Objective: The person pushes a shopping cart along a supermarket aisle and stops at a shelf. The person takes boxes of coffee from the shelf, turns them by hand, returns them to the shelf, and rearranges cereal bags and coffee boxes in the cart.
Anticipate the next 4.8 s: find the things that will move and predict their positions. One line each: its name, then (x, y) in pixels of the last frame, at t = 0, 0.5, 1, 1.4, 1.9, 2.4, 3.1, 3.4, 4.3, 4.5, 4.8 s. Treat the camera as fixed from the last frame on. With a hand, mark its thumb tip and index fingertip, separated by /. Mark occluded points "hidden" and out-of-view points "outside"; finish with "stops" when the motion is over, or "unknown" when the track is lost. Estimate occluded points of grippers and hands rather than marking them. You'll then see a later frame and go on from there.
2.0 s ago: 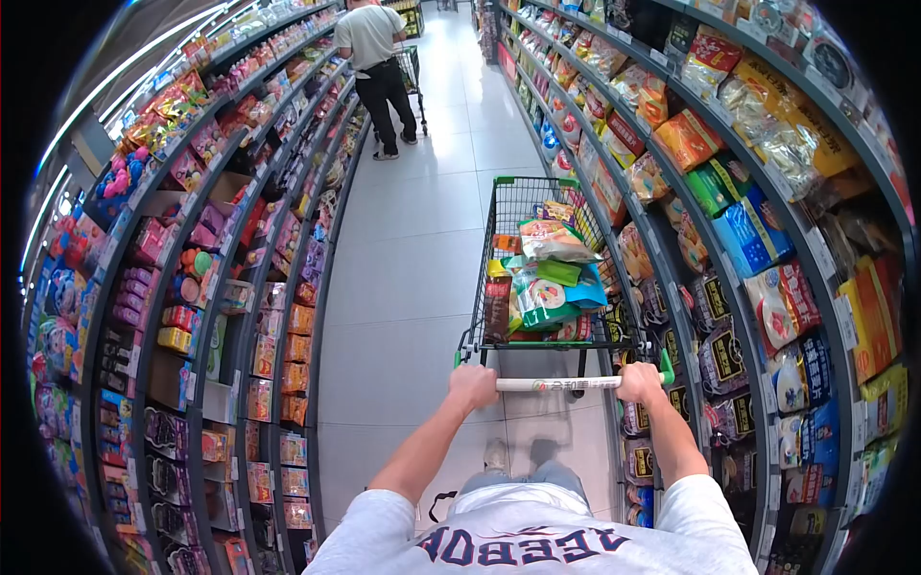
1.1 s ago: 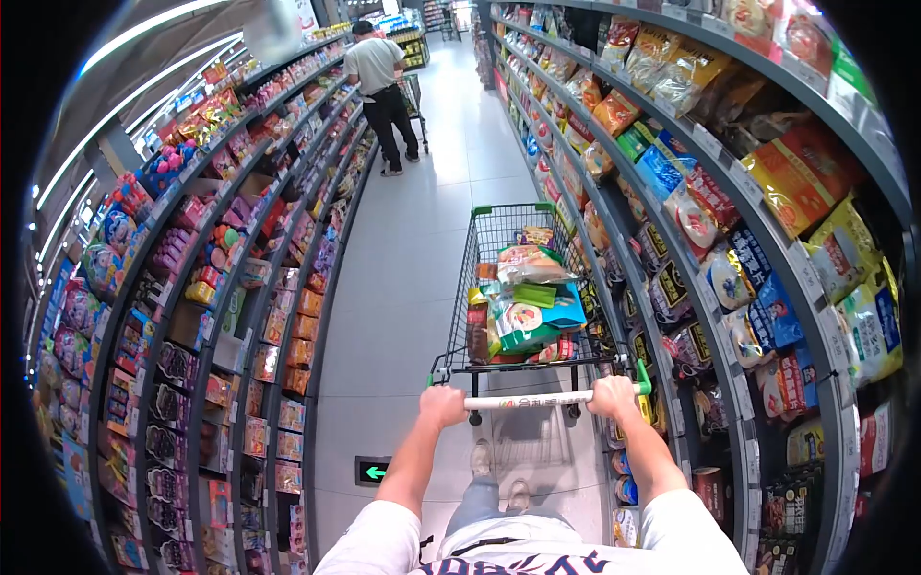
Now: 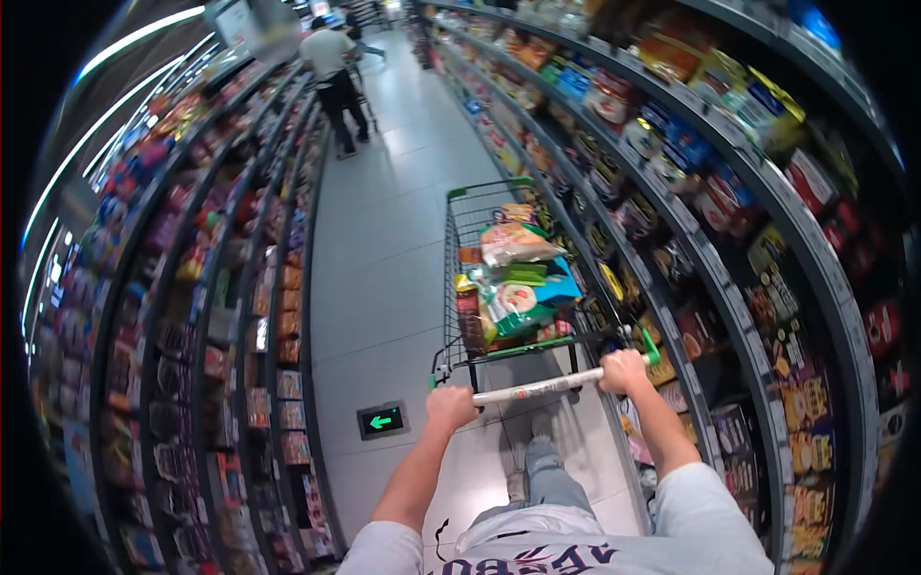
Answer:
wire shopping cart with green trim: (515, 285) (527, 339) (571, 405) (597, 453) (620, 508) outside outside outside stops
left hand: (472, 408)/(465, 403) (483, 462)/(475, 457) (509, 515)/(504, 511) (530, 551)/(523, 550) outside outside outside outside outside outside outside
right hand: (605, 381)/(609, 375) (617, 433)/(622, 426) (645, 477)/(648, 470) (658, 509)/(663, 499) (667, 547)/(671, 538) outside outside outside unknown

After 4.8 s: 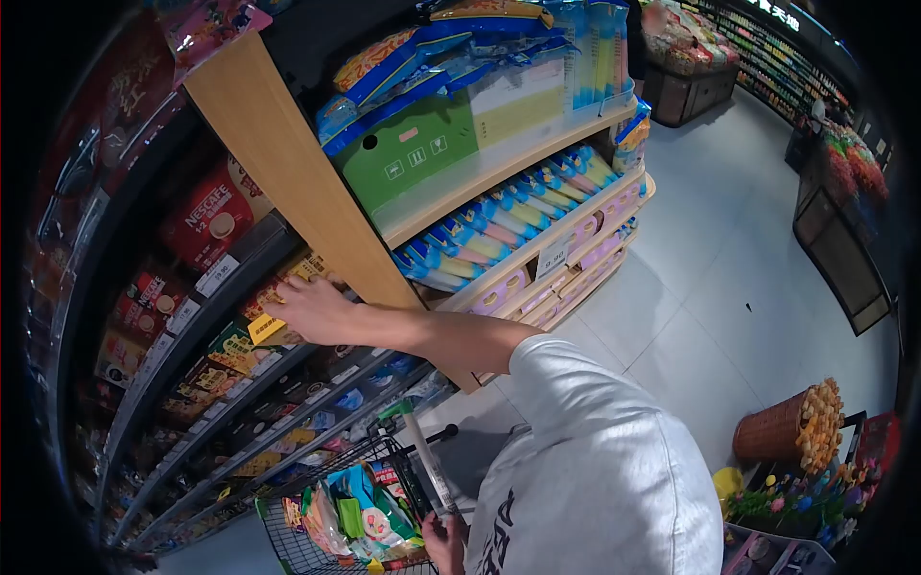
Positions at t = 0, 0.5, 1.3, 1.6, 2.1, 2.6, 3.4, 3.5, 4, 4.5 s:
yellow coffee box: (288, 299) (385, 434) (373, 439) (370, 439) (375, 437) (378, 437) (372, 446) (373, 444) (383, 431) (381, 435)
left hand: (451, 519)/(435, 512) (380, 481)/(345, 477) (373, 490)/(345, 485) (371, 490)/(341, 486) (377, 490)/(344, 487) (381, 490)/(349, 488) (398, 485)/(367, 481) (415, 482)/(391, 472) (402, 492)/(369, 490) (404, 493)/(370, 492)
right hand: (295, 329)/(275, 307) (340, 406)/(335, 377) (374, 443)/(364, 411) (371, 442)/(364, 414) (383, 440)/(371, 411) (386, 442)/(373, 409) (373, 468)/(352, 438) (376, 465)/(362, 439) (385, 437)/(368, 419) (383, 438)/(366, 423)

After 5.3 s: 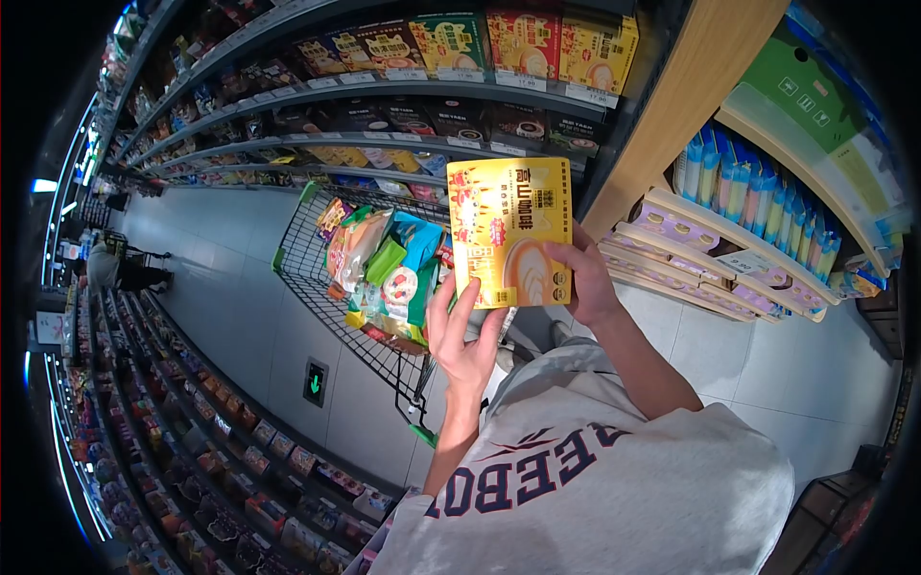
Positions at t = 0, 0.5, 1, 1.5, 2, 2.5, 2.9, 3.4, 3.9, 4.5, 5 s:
yellow coffee box: (511, 233) (508, 236) (501, 236) (439, 266) (451, 278) (438, 288) (431, 289) (394, 301) (394, 301) (394, 301) (369, 290)
left hand: (496, 309)/(471, 281) (492, 312)/(471, 283) (489, 315)/(461, 285) (438, 312)/(438, 281) (404, 330)/(429, 296) (392, 344)/(417, 308) (404, 330)/(396, 321) (416, 382)/(413, 377) (420, 379)/(410, 374) (399, 365)/(392, 361) (378, 343)/(374, 342)
right hand: (548, 242)/(536, 216) (543, 246)/(533, 219) (526, 248)/(519, 221) (470, 328)/(450, 293) (483, 284)/(480, 257) (458, 297)/(455, 271) (439, 292)/(437, 277) (435, 315)/(435, 307) (432, 322)/(430, 312) (402, 314)/(404, 290) (369, 288)/(379, 263)

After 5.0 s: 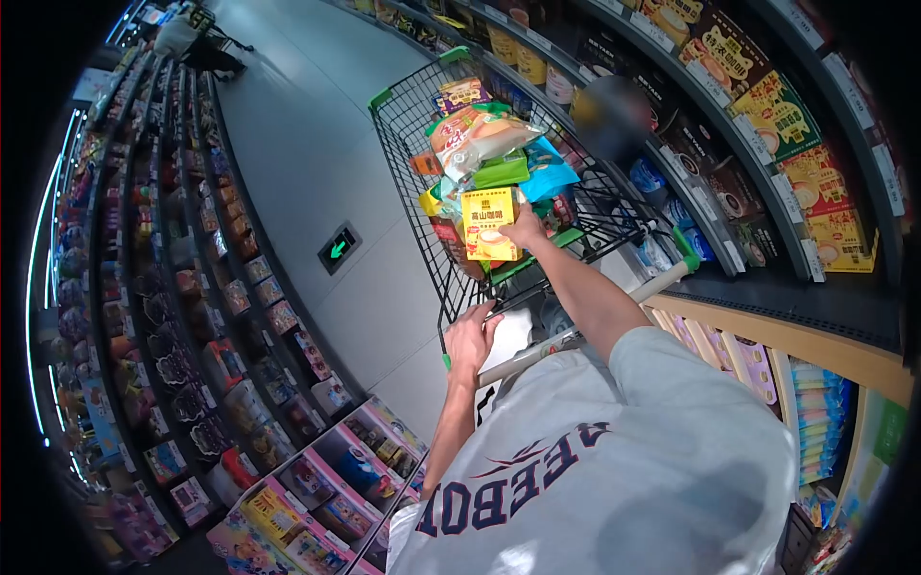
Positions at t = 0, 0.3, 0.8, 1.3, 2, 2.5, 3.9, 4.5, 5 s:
yellow coffee box: (491, 224) (481, 204) (525, 164) (590, 193) (843, 237) (839, 244) stops
green and white oatmeal bag: (480, 214) (480, 214) (480, 214) (480, 214) (480, 214) (480, 214) (480, 214) (480, 214) (482, 186)
left hand: (501, 316)/(491, 305) (489, 296)/(478, 288) (475, 219)/(463, 195) (559, 209)/(560, 182) (833, 222)/(829, 213) (831, 228)/(826, 223) (591, 217)/(590, 195) (489, 195)/(484, 188) (467, 191)/(457, 202)
right hand: (500, 229)/(523, 209) (491, 210)/(502, 192) (548, 184)/(550, 176) (618, 219)/(624, 212) (846, 283)/(858, 284) (832, 262)/(851, 290) (684, 230)/(685, 223) (586, 206)/(592, 200) (582, 203)/(589, 196)

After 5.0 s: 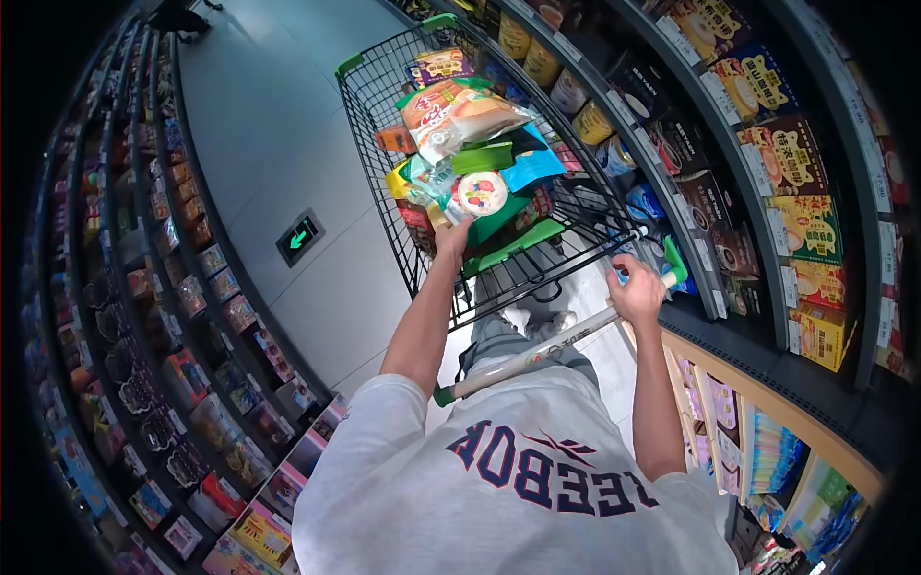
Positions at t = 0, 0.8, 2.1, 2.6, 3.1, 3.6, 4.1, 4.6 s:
red Taikoo brown sugar bag: (416, 226) (413, 221) (612, 234) (618, 238) (466, 224) (419, 215) (390, 190) (390, 190)
left hand: (471, 218)/(454, 224) (422, 227)/(417, 224) (582, 281)/(579, 236) (573, 281)/(569, 240) (458, 243)/(451, 234) (443, 239)/(423, 226) (395, 132)/(411, 136) (433, 122)/(430, 123)
right hand: (612, 272)/(618, 264) (605, 267)/(612, 259) (611, 264)/(613, 242) (600, 280)/(613, 247) (570, 288)/(585, 264) (550, 295)/(559, 281) (551, 294)/(559, 281) (553, 288)/(560, 275)

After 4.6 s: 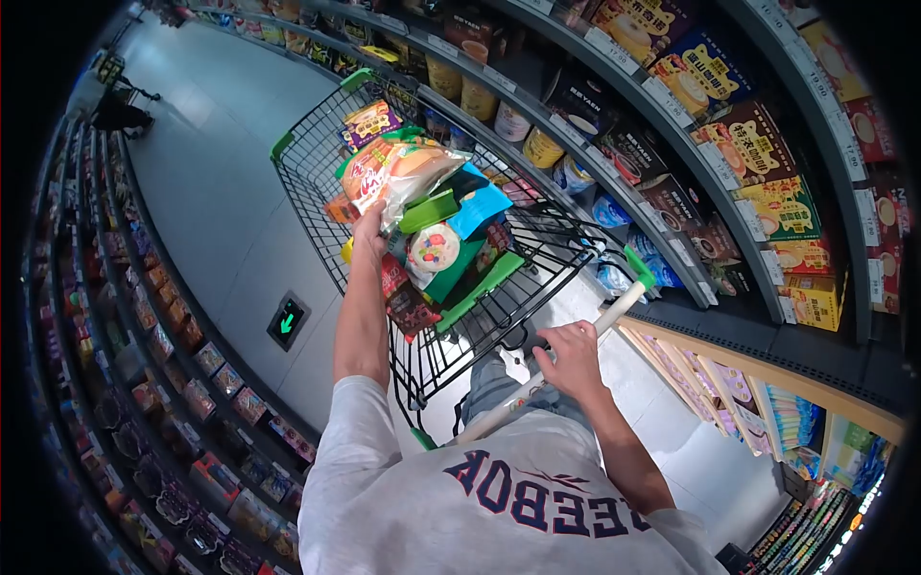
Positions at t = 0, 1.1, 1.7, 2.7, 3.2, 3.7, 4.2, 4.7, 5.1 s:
orange and green Nutritious Cereal bag: (399, 174) (457, 329) (538, 309) (545, 311) (487, 307) (452, 269) (450, 246) stops
purple coffee box: (371, 125) (371, 125) (371, 125) (371, 125) (371, 125) (371, 125) (371, 125) (379, 131) (395, 127)
left hand: (384, 200)/(381, 200) (402, 348)/(439, 318) (437, 386)/(441, 326) (441, 344)/(452, 328) (468, 388)/(473, 357) (427, 354)/(415, 342) (362, 171)/(342, 175) (368, 139)/(358, 146) (386, 132)/(366, 143)
right hand: (539, 350)/(542, 336) (539, 290)/(510, 289) (607, 300)/(597, 275) (627, 299)/(617, 282) (539, 271)/(542, 250) (510, 255)/(522, 233) (502, 311)/(504, 308) (512, 327)/(512, 323) (513, 333)/(512, 328)

